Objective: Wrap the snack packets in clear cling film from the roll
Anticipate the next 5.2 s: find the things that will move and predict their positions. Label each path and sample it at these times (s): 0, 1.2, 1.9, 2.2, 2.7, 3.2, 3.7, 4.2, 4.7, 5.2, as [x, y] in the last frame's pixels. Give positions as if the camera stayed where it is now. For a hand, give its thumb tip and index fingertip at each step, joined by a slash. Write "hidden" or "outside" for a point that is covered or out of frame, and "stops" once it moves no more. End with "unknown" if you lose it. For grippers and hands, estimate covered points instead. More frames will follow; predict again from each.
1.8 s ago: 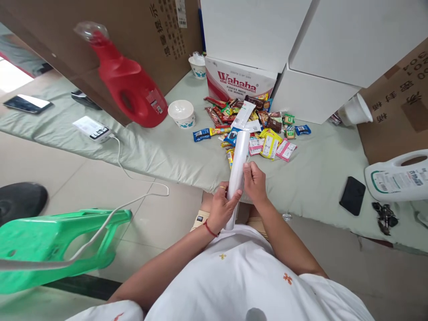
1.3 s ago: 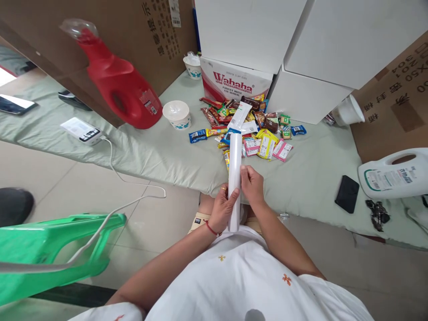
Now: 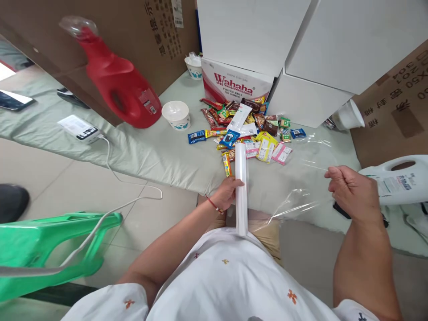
cling film roll: [241, 187] [243, 192] [186, 177] [163, 170] [170, 148] [167, 169] stops
clear cling film sheet: [291, 183] [323, 190] [291, 192] [279, 189] [289, 188] [292, 187] [283, 185] stops
pink snack packet: [282, 153] [282, 153] [282, 153] [282, 153] [282, 153] [282, 153] [287, 156] [272, 146] [290, 159] [274, 181]
left hand: [247, 181]/[244, 181] [257, 175]/[247, 176] [197, 157]/[190, 163] [174, 150]/[162, 155] [185, 143]/[164, 139] [272, 185]/[275, 176] [264, 188]/[268, 179] [264, 188]/[269, 179] [261, 182]/[266, 172] [259, 177]/[263, 167]
right hand: [330, 167]/[326, 178] [354, 171]/[349, 178] [279, 182]/[282, 169] [276, 179]/[279, 168] [278, 183]/[281, 170] [292, 176]/[286, 169] [286, 163]/[286, 153] [268, 141]/[275, 147] [286, 170]/[288, 149] [272, 192]/[273, 174]

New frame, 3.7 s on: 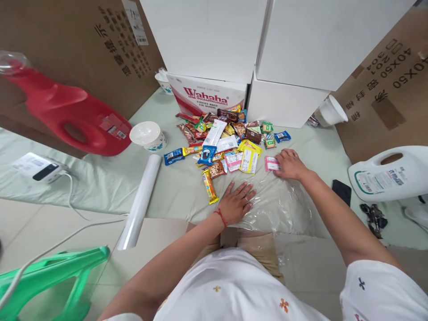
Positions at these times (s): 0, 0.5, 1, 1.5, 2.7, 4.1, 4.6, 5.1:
clear cling film sheet: [274, 205] [274, 205] [274, 205] [274, 205] [274, 205] [278, 203] [273, 203] [272, 215]
pink snack packet: [274, 163] [256, 156] [274, 170] [262, 195] [267, 205] stops
pink snack packet: [234, 160] [234, 160] [234, 160] [234, 160] [269, 188] [271, 198] stops
left hand: [252, 205]/[256, 193] [252, 205]/[256, 193] [249, 197]/[253, 184] [246, 192]/[250, 180] [245, 193]/[249, 180] [246, 180]/[249, 172] [246, 177]/[248, 179] [240, 209]/[241, 211]
right hand: [274, 171]/[273, 160] [250, 152]/[260, 156] [272, 182]/[271, 159] [262, 207]/[260, 186] [269, 195]/[262, 179] [277, 178]/[274, 165] [281, 183]/[278, 183] [288, 209]/[272, 202]

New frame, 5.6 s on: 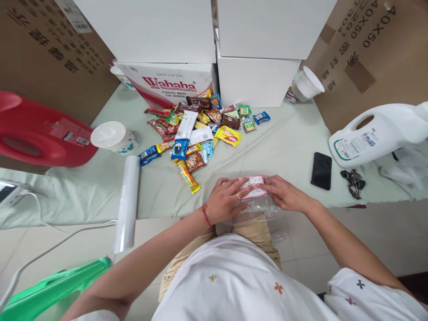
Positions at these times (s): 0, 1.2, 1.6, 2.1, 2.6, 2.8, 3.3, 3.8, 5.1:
clear cling film sheet: [257, 200] [256, 200] [249, 195] [244, 190] [263, 188] [273, 186] [274, 186] [272, 186] hidden
film-wrapped bundle of pink and yellow packets: [254, 187] [256, 192] [252, 189] [251, 187] [262, 187] [263, 185] [265, 185] [265, 186] [255, 182]
left hand: [247, 205]/[252, 191] [241, 198]/[252, 197] [240, 209]/[249, 190] [225, 179]/[225, 183] [258, 192]/[264, 181] [257, 190]/[263, 179] [257, 190]/[262, 179] [258, 190]/[264, 181] [252, 178]/[249, 175]
right hand: [272, 194]/[256, 185] [272, 193]/[264, 190] [264, 179]/[264, 181] [263, 179]/[264, 181] [264, 180]/[266, 180] [275, 171]/[276, 172] [281, 180]/[283, 178] [270, 178]/[275, 181] [251, 190]/[247, 179]

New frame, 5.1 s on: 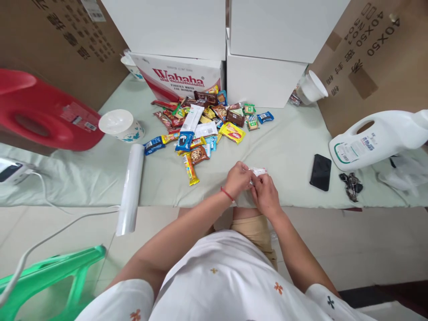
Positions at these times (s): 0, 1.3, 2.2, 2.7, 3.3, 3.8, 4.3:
cling film roll: [131, 189] [131, 189] [131, 189] [131, 189] [131, 189] [129, 194] [193, 192]
film-wrapped bundle of pink and yellow packets: [257, 176] [256, 178] [260, 181] [294, 119] [290, 103] stops
left hand: [253, 173]/[251, 170] [259, 189]/[262, 173] [258, 186]/[257, 179] [183, 208]/[180, 192] [70, 188]/[58, 190] [137, 193]/[131, 202] [195, 200]/[190, 199]
right hand: [251, 185]/[248, 175] [256, 195]/[257, 173] [262, 189]/[260, 180] [307, 117]/[301, 123] [270, 179]/[269, 179] [252, 177]/[252, 178] [197, 175]/[197, 170]

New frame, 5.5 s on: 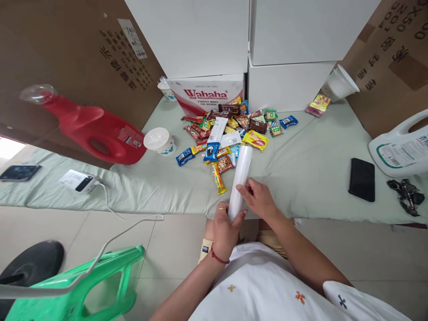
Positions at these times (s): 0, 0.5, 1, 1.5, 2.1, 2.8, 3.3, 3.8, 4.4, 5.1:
cling film roll: [239, 185] [239, 188] [242, 193] [244, 188] [245, 201] [243, 202] [227, 197] [240, 193] [238, 212] [241, 195]
left hand: [242, 210]/[231, 213] [244, 210]/[234, 211] [248, 215]/[238, 211] [245, 214]/[236, 209] [246, 210]/[246, 215] [235, 208]/[246, 211] [235, 196]/[240, 196] [244, 195]/[246, 190] [244, 193]/[237, 193] [245, 184]/[235, 173]
right hand: [237, 186]/[250, 194] [244, 185]/[249, 194] [249, 185]/[253, 193] [251, 186]/[251, 189] [258, 189]/[262, 193] [251, 177]/[252, 186] [256, 176]/[258, 184] [307, 165]/[308, 171] [320, 170]/[322, 177] [314, 165]/[320, 171]

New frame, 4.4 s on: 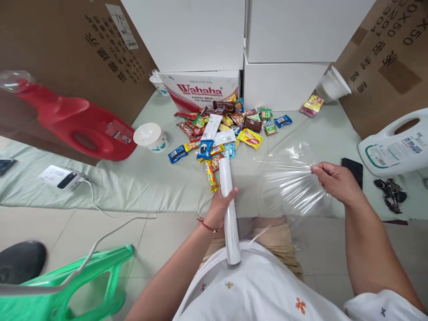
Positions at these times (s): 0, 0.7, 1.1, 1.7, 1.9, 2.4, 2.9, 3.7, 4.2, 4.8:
cling film roll: [229, 210] [234, 194] [237, 202] [232, 201] [231, 201] [231, 202] [232, 204] stops
yellow Nabati wafer packet: [249, 138] [249, 138] [249, 138] [272, 179] [273, 182] [269, 182] stops
long white snack packet: [211, 128] [211, 128] [211, 128] [211, 128] [211, 128] [211, 128] [211, 128] [206, 130] [232, 139] [234, 136]
white snack packet: [225, 137] [225, 137] [225, 137] [225, 137] [225, 137] [222, 135] [236, 137] [263, 139] hidden hidden
left hand: [237, 191]/[229, 191] [239, 182]/[229, 171] [244, 190]/[244, 176] [235, 189]/[232, 175] [234, 189]/[231, 175] [234, 190]/[231, 175] stops
right hand: [311, 168]/[313, 176] [306, 164]/[312, 170] [253, 143]/[259, 133] [278, 188]/[270, 171] [278, 191]/[271, 173] [229, 142]/[228, 130] [243, 137]/[244, 131] [213, 132]/[212, 125] [238, 135]/[238, 131] [235, 132]/[232, 121]

